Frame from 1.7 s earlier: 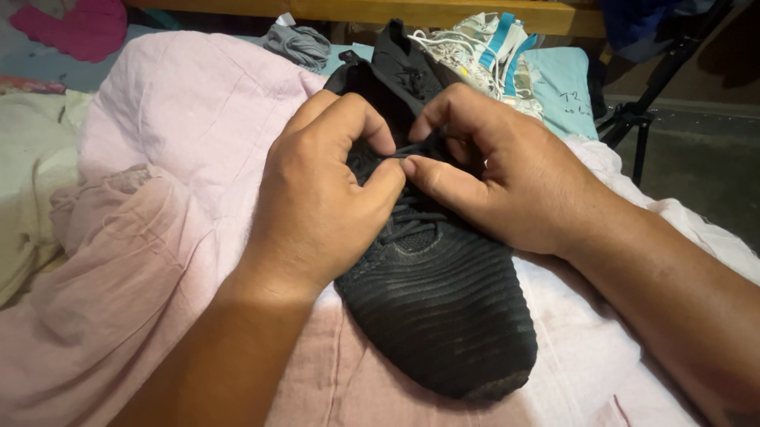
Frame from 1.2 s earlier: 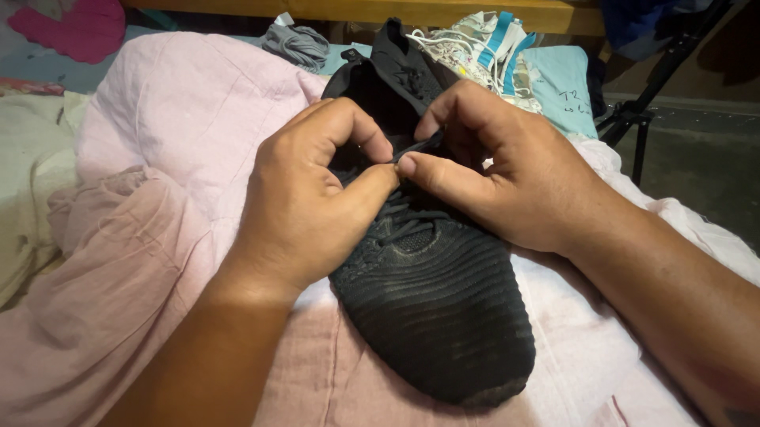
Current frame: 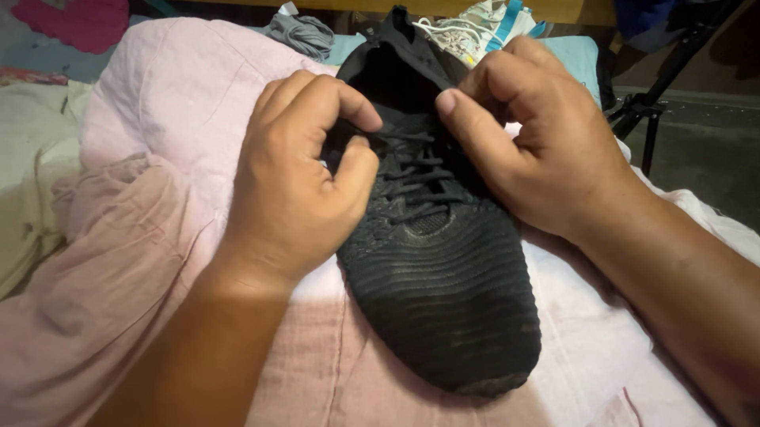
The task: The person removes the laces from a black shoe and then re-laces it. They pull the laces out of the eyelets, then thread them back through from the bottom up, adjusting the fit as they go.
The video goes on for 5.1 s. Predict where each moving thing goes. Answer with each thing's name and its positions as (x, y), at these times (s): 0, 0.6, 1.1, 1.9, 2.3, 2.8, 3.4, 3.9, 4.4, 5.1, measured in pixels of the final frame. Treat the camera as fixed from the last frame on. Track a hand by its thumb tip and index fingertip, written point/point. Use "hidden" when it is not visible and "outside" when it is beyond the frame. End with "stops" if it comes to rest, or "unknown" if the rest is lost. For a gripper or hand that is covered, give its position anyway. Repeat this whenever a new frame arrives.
black shoelace: (414, 176) (410, 184) (411, 183) (413, 163) (414, 169) (410, 161) (410, 185) (405, 173) (405, 161) (408, 154)
left hand: (354, 140)/(359, 137) (347, 128)/(362, 132) (360, 134)/(371, 136) (368, 144)/(370, 139) (385, 146)/(383, 133) (381, 150)/(380, 134) (379, 150)/(374, 137) (380, 150)/(373, 137) (382, 150)/(375, 139) (377, 132)/(368, 136)
right hand: (444, 110)/(465, 113) (405, 135)/(399, 122) (399, 151)/(407, 145) (452, 81)/(455, 87) (416, 128)/(425, 125) (439, 97)/(458, 98) (391, 131)/(381, 97) (410, 122)/(420, 112) (438, 86)/(448, 84) (440, 71)/(452, 59)

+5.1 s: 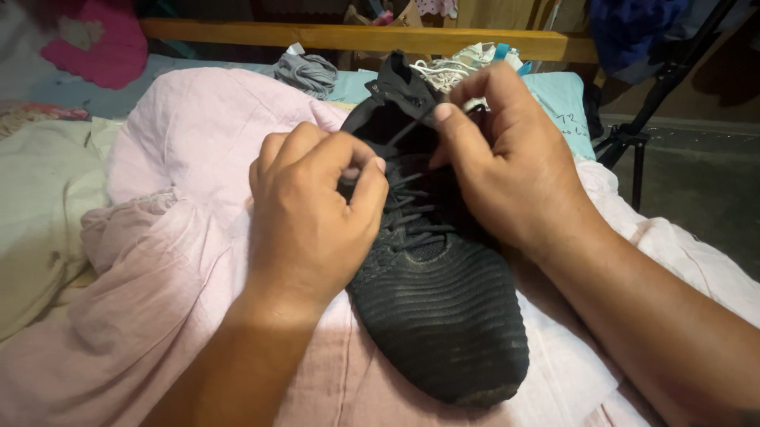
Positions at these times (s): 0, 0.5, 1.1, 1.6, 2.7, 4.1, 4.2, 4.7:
black shoelace: (408, 184) (398, 202) (407, 188) (422, 181) (418, 178) (425, 180) (425, 181) (426, 173)
left hand: (381, 164)/(372, 168) (381, 137)/(370, 128) (384, 166)/(373, 168) (407, 185)/(394, 183) (341, 175)/(378, 156) (396, 147)/(388, 150) (387, 140)/(380, 149) (353, 116)/(348, 122)
right hand: (437, 111)/(448, 100) (391, 156)/(384, 127) (428, 118)/(426, 112) (467, 88)/(459, 72) (467, 124)/(456, 106) (470, 111)/(457, 89) (473, 111)/(460, 88) (490, 88)/(464, 87)

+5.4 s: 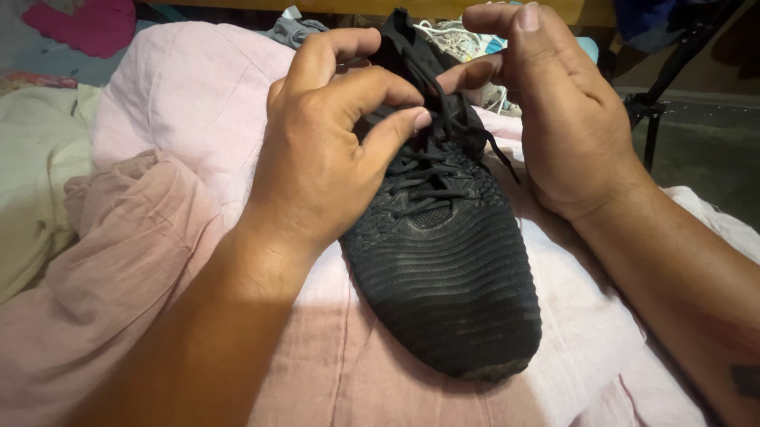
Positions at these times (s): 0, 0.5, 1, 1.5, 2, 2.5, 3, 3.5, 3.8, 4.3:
left hand: (422, 117)/(412, 107) (384, 91)/(374, 86) (354, 79)/(344, 82) (361, 87)/(352, 72) (419, 126)/(416, 110) (404, 122)/(393, 121) (393, 115)/(382, 118) (371, 104)/(368, 104) (373, 101)/(367, 100) (341, 61)/(335, 68)
right hand: (534, 13)/(468, 19) outside/(467, 13) outside/(464, 14) outside/(466, 14) outside/(463, 11) outside/(463, 18) (471, 81)/(459, 50) (462, 113)/(458, 68) (472, 115)/(465, 69) (470, 83)/(461, 63)

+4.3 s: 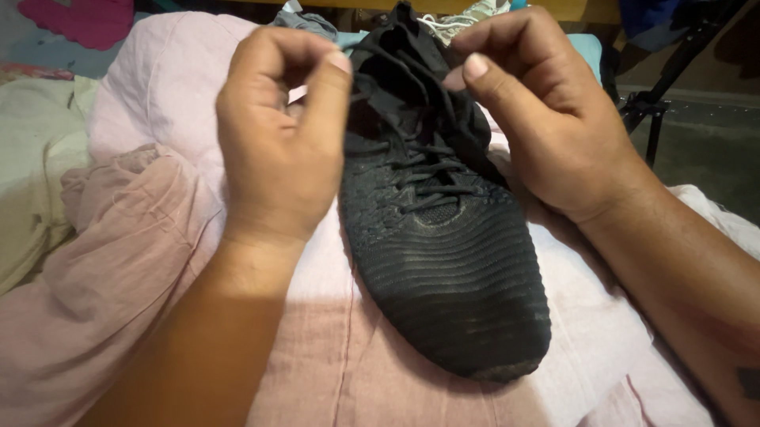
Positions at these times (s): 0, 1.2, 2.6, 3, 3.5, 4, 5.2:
black knit shoe: (435, 205) (429, 202) (441, 205) (436, 209) (432, 210) (434, 259) (428, 212)
black shoelace: (427, 149) (421, 167) (416, 122) stops
left hand: (341, 55)/(335, 62) (311, 103)/(306, 100) (443, 172)/(387, 93) (415, 169)/(375, 92) (408, 133)/(371, 94) (399, 130)/(362, 91) (382, 108)/(374, 100)
right hand: (472, 77)/(463, 57) (502, 101)/(498, 120) (427, 128)/(425, 85) (411, 171)/(403, 124) (505, 25)/(393, 67) outside/(349, 53) (389, 113)/(375, 83)

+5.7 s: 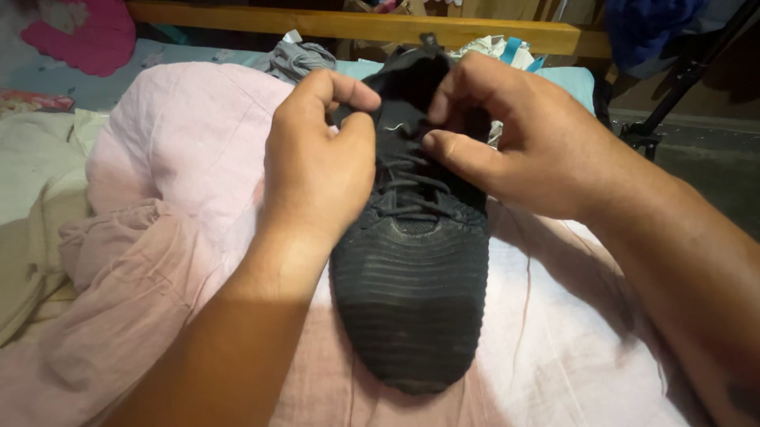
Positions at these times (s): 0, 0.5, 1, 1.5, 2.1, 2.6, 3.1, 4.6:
black knit shoe: (416, 216) (422, 190) (427, 199) (429, 203) (428, 200) stops
black shoelace: (413, 185) (413, 185) (413, 185) (421, 181) (424, 172) (425, 160) (424, 164) (422, 156)
left hand: (359, 115)/(371, 99) (360, 110)/(374, 86) (378, 105)/(398, 91) (390, 115)/(400, 106) (398, 122)/(398, 119) (386, 132)/(397, 138) (413, 133)/(407, 132) (377, 142)/(394, 123)
right hand: (429, 147)/(441, 124) (458, 119)/(471, 111) (420, 164)/(421, 146) (413, 154)/(403, 136) (432, 122)/(428, 125) (458, 94)/(453, 103) (438, 116)/(453, 89) (449, 96)/(451, 90)

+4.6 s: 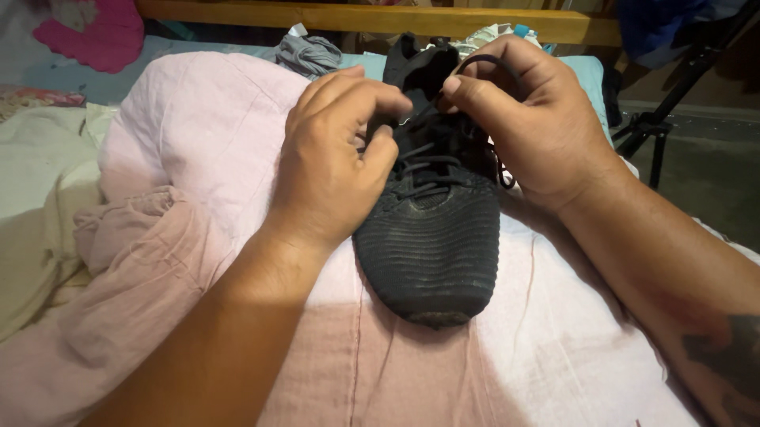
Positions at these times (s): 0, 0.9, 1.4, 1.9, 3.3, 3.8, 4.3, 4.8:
black shoelace: (427, 145) (431, 141) (423, 150) (424, 150) (433, 141) (432, 138) (434, 139) (441, 136)
left hand: (382, 130)/(399, 111) (403, 127)/(394, 134) (411, 107)/(408, 108) (424, 111)/(423, 108) (336, 134)/(382, 115) (351, 129)/(376, 117) (365, 133)/(382, 117) (367, 132)/(381, 120)
right hand: (455, 84)/(456, 78) (459, 74)/(464, 62) (428, 136)/(424, 123) (420, 130)/(414, 124) (452, 86)/(462, 91) (465, 72)/(476, 82) (483, 60)/(482, 73) (487, 61)/(483, 73)

